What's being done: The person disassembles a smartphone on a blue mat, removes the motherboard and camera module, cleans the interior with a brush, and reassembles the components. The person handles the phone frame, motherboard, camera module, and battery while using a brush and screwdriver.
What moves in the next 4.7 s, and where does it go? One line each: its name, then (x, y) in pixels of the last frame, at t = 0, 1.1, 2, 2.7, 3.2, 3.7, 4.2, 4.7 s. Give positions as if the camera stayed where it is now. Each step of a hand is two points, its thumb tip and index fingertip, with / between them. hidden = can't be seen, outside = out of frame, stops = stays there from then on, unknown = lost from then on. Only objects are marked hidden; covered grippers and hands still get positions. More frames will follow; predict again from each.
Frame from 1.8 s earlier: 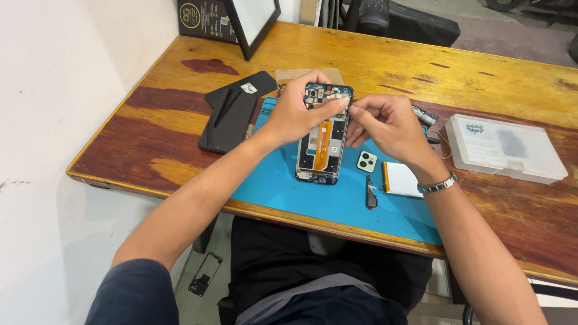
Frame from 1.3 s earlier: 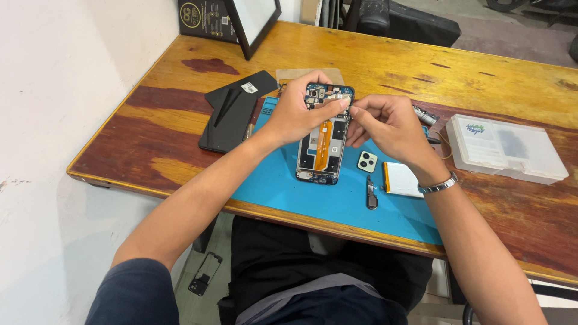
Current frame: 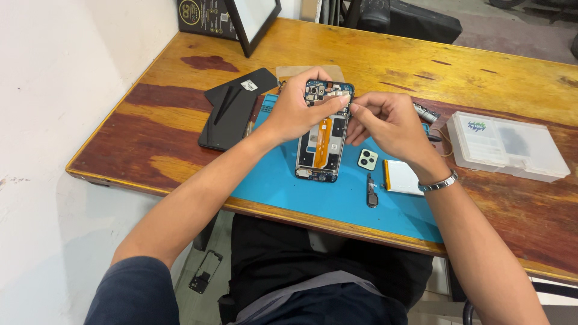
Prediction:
left hand: (346, 102)/(331, 97) (346, 102)/(330, 97) (347, 105)/(333, 100) (344, 94)/(341, 93) (340, 88)/(334, 107) (334, 82)/(332, 99) stops
right hand: (353, 107)/(345, 115) (354, 108)/(347, 116) (363, 92)/(353, 122) (356, 98)/(352, 117) (349, 105)/(345, 117) (344, 108)/(349, 89) (344, 109)/(344, 92) (345, 108)/(341, 89)

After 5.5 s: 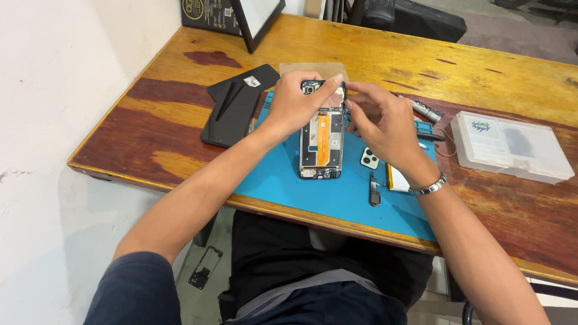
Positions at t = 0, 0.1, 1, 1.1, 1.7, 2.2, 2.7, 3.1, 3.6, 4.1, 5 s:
left hand: (337, 79)/(332, 95) (338, 79)/(332, 93) (335, 81)/(329, 94) (335, 80)/(328, 93) (338, 87)/(332, 100) (342, 88)/(331, 101) (346, 89)/(333, 101) (347, 86)/(339, 101) (347, 84)/(330, 103) (340, 82)/(336, 98) (341, 80)/(340, 98)
right hand: (349, 106)/(346, 85) (349, 106)/(346, 85) (345, 111)/(340, 89) (345, 112)/(339, 88) (350, 102)/(342, 88) (356, 94)/(350, 90) (358, 96)/(351, 93) (357, 99)/(354, 95) (354, 99)/(350, 93) (353, 101)/(358, 81) (350, 102)/(350, 89)

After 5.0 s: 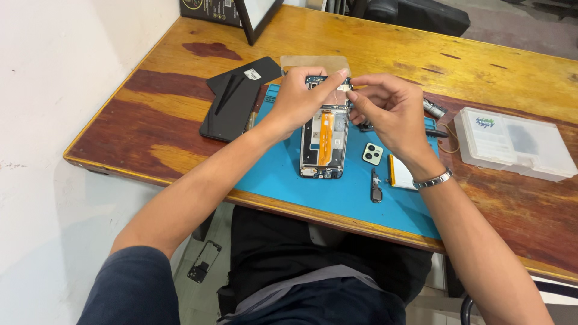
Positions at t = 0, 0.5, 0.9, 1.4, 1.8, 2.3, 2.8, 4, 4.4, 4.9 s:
open smartphone frame with orange flex cable: (325, 127) (324, 127) (324, 127) (324, 126) (326, 125) (354, 124) (359, 124) stops
left hand: (344, 74)/(341, 92) (343, 73)/(341, 90) (343, 80)/(343, 86) (343, 84)/(336, 94) (344, 83)/(334, 96) (351, 84)/(351, 93) (347, 81)/(345, 97) stops
right hand: (352, 96)/(352, 83) (351, 97)/(350, 84) (357, 94)/(350, 83) (362, 91)/(351, 81) (360, 90)/(358, 76) (365, 82)/(362, 78) (362, 86)/(359, 78) (360, 89)/(355, 83) stops

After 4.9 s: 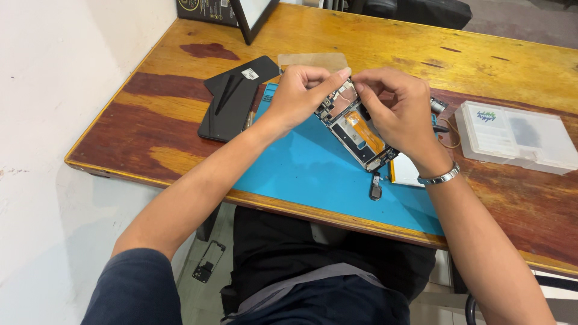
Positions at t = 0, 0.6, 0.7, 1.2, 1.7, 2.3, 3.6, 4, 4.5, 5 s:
open smartphone frame with orange flex cable: (357, 125) (355, 127) (354, 129) (355, 130) (352, 128) (351, 127) (343, 127) stops
left hand: (345, 75)/(346, 95) (344, 79)/(342, 96) (346, 82)/(344, 95) (345, 79)/(344, 96) (345, 77)/(344, 94) (344, 75)/(342, 92) (342, 75)/(339, 90) (341, 74)/(336, 92) stops
right hand: (360, 87)/(357, 78) (356, 88)/(354, 79) (356, 86)/(354, 78) (358, 85)/(352, 82) (357, 86)/(355, 75) (357, 83)/(354, 76) (354, 89)/(352, 75) (351, 91)/(349, 80) (345, 98)/(346, 83) (344, 96)/(347, 84)

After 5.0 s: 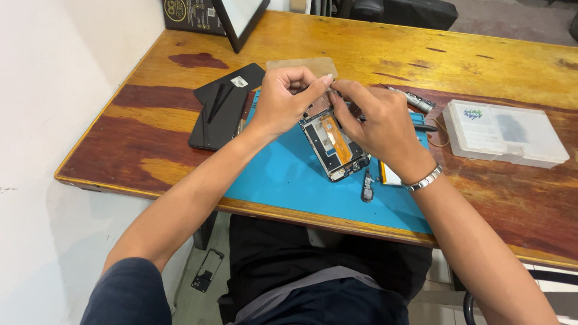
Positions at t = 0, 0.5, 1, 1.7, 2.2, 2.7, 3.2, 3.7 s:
right hand: (334, 99)/(336, 87) (344, 92)/(341, 85) stops

